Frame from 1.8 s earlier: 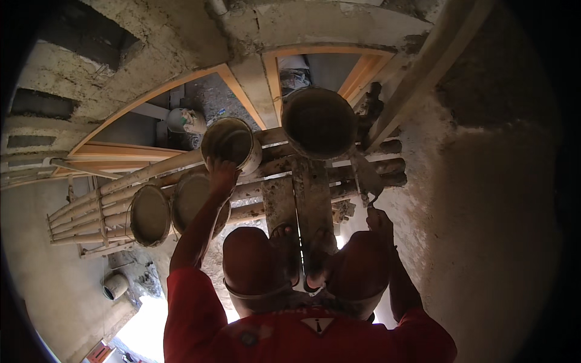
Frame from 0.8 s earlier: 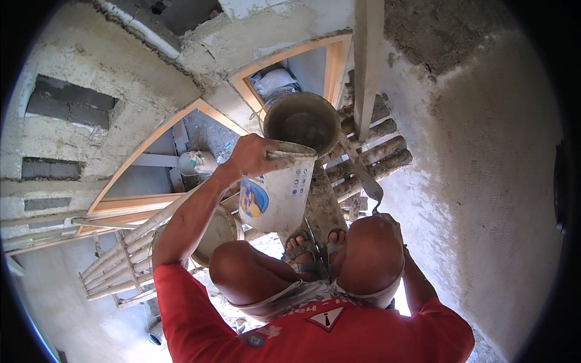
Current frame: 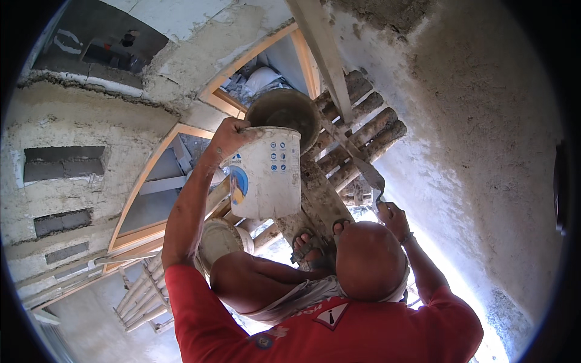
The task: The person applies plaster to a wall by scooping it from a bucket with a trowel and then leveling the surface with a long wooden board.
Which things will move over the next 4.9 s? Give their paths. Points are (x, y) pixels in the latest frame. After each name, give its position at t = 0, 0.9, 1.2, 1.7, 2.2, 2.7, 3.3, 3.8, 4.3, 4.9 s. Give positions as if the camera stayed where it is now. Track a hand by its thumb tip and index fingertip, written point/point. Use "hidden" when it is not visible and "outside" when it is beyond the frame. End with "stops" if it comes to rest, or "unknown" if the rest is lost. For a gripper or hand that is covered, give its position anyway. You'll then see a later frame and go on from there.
metal trowel with wooden handle: (372, 180) (364, 169) (306, 120) (295, 132) (285, 128) (295, 134) (299, 127) (297, 122) (218, 216) (226, 231)
white paint bucket with blue label: (265, 172) (240, 147) (186, 171) (174, 195) (208, 188) (217, 188) stops
left hand: (260, 134)/(251, 142) (223, 166)/(212, 169) (195, 191)/(185, 191) (194, 205)/(188, 212) (229, 189)/(223, 192) (240, 191)/(234, 192) (258, 220)/(246, 214) (278, 240)/(272, 236) (239, 271)/(244, 272) (242, 261)/(238, 261)
right hand: (379, 213)/(384, 206) (373, 205)/(377, 196) (341, 137)/(341, 127) (310, 125)/(316, 118) (293, 123)/(296, 118) (304, 132)/(306, 125) (304, 119)/(308, 115) (308, 122)/(310, 117) (245, 208)/(232, 201) (233, 227)/(235, 219)

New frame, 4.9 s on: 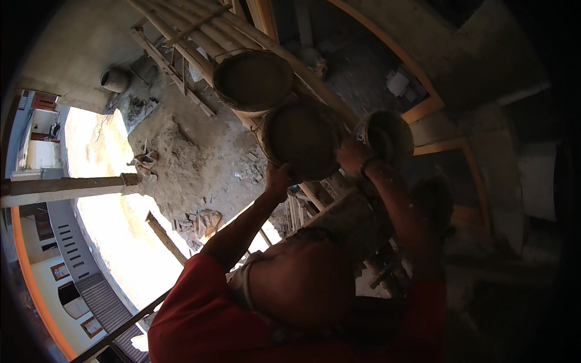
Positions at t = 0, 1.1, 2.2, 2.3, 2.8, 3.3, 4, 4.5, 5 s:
metal trowel with wooden handle: (329, 143) (312, 149) (430, 223) (430, 220) (422, 218) (446, 218) (319, 125) (306, 154) (301, 154)
left hand: (291, 165)/(284, 154) (290, 165)/(286, 155) (283, 165)/(281, 155) (281, 164)/(278, 154) (277, 160)/(278, 154) (278, 160)/(279, 157) (290, 164)/(288, 154) stops
right hand: (337, 157)/(344, 157) (328, 158)/(332, 165) (435, 242)/(428, 249) (432, 237)/(430, 241) (420, 239)/(420, 237) (444, 249)/(443, 241) (340, 126)/(341, 128) (320, 168)/(327, 167) (317, 164)/(323, 175)

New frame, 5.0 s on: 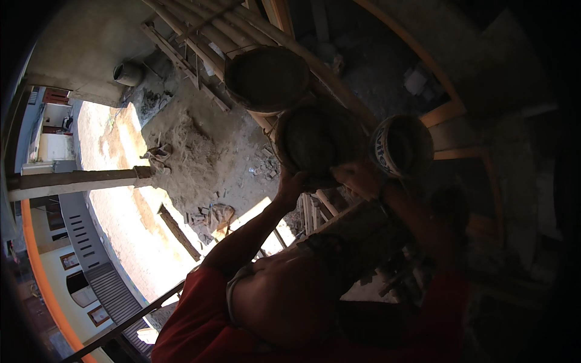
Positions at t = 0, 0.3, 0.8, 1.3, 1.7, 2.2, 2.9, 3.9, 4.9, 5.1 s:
metal trowel with wooden handle: (318, 159) (320, 159) (330, 155) (419, 196) (443, 238) (440, 234) (448, 226) (435, 234) (441, 228) (444, 229)
left hand: (306, 171)/(301, 158) (306, 172)/(301, 158) (305, 173)/(299, 158) (303, 171)/(301, 164) (295, 174)/(291, 173) (363, 223)/(360, 212) (372, 220)/(372, 210) (373, 225)/(374, 215) (370, 234)/(369, 226) (371, 234)/(371, 226)
right hand: (335, 171)/(340, 182) (339, 175)/(340, 183) (354, 177)/(351, 183) (431, 248)/(422, 236) (443, 260)/(442, 255) (434, 254)/(437, 251) (452, 245)/(453, 238) (435, 251)/(440, 242) (443, 252)/(444, 245) (449, 247)/(450, 241)

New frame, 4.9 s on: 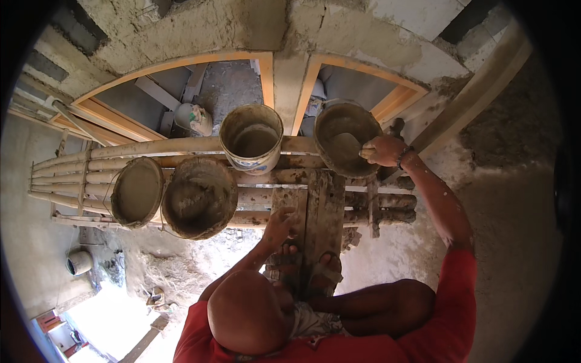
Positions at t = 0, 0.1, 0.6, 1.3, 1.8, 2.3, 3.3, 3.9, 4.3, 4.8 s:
metal trowel with wooden handle: (349, 148) (352, 145) (362, 133) (348, 152) (353, 142) (355, 138) (362, 131) (358, 137) (344, 153) (362, 136)
dark plaster-coated bucket: (348, 139) (348, 139) (348, 139) (348, 139) (348, 139) (346, 139) (346, 140) (343, 144) stops
left hand: (297, 217)/(295, 211) (297, 217)/(295, 210) (309, 193)/(308, 186) (329, 167)/(328, 159) (334, 149)/(332, 146) (323, 149)/(330, 147) (325, 146)/(303, 134) (317, 153)/(317, 149) (320, 180)/(320, 163) (315, 165)/(316, 156)
right hand: (371, 159)/(368, 154) (372, 151)/(369, 145) (375, 143)/(376, 141) (369, 161)/(366, 159) (369, 152)/(369, 150) (380, 152)/(378, 147) (372, 148)/(370, 147) (371, 150)/(371, 151) (355, 170)/(356, 170) (380, 157)/(381, 152)

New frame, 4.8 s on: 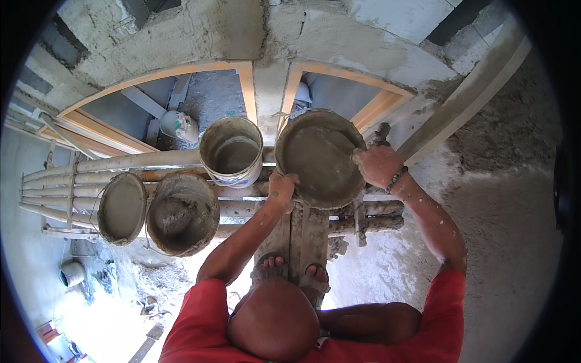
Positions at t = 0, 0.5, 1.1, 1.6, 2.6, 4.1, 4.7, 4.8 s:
metal trowel with wooden handle: (343, 146) (295, 225) (177, 187) (185, 172) (205, 176) (325, 200) (323, 197) (315, 213)
dark plaster-coated bucket: (320, 159) (291, 209) (181, 244) (126, 260) (125, 260) (322, 198) (319, 204) (318, 207)
left hand: (296, 178)/(297, 168) (262, 233)/(264, 222) (171, 278)/(168, 268) (124, 288)/(120, 282) (122, 294)/(118, 288) (293, 214)/(295, 206) (289, 221)/(290, 217) (288, 222)/(290, 214)
right hand: (363, 166)/(363, 162) (338, 231)/(325, 217) (271, 210)/(246, 172) (256, 189)/(240, 160) (267, 194)/(255, 170) (335, 221)/(340, 221) (336, 211)/(338, 209) (331, 220)/(333, 218)

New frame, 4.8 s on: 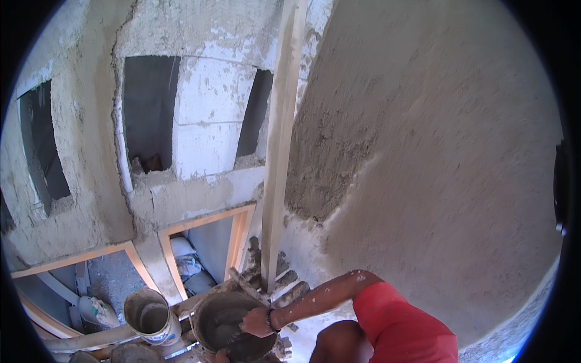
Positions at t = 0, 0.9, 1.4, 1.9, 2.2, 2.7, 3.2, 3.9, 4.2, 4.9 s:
metal trowel with wooden handle: (235, 332) (239, 319) (243, 329) (248, 328) (242, 335) (254, 331) (244, 306) (322, 214) (421, 134) (456, 53)
dark plaster-coated bucket: (234, 327) (233, 330) (238, 329) (239, 327) (236, 328) (237, 328) (234, 323) (320, 224) (389, 113) (417, 10)
left hand: (222, 349)/(221, 344) (227, 353)/(221, 345) (232, 353)/(224, 342) (233, 350)/(225, 338) (230, 350)/(223, 339) (233, 347)/(225, 339) (226, 344)/(219, 335) (296, 279)/(263, 244) (391, 113)/(351, 113) outside
right hand: (249, 330)/(251, 328) (258, 318)/(261, 316) (267, 325)/(263, 321) (268, 326)/(265, 323) (266, 331)/(260, 327) (268, 328)/(267, 324) (261, 303)/(258, 300) (368, 232)/(360, 232) (465, 149)/(444, 143) (486, 66)/(467, 67)

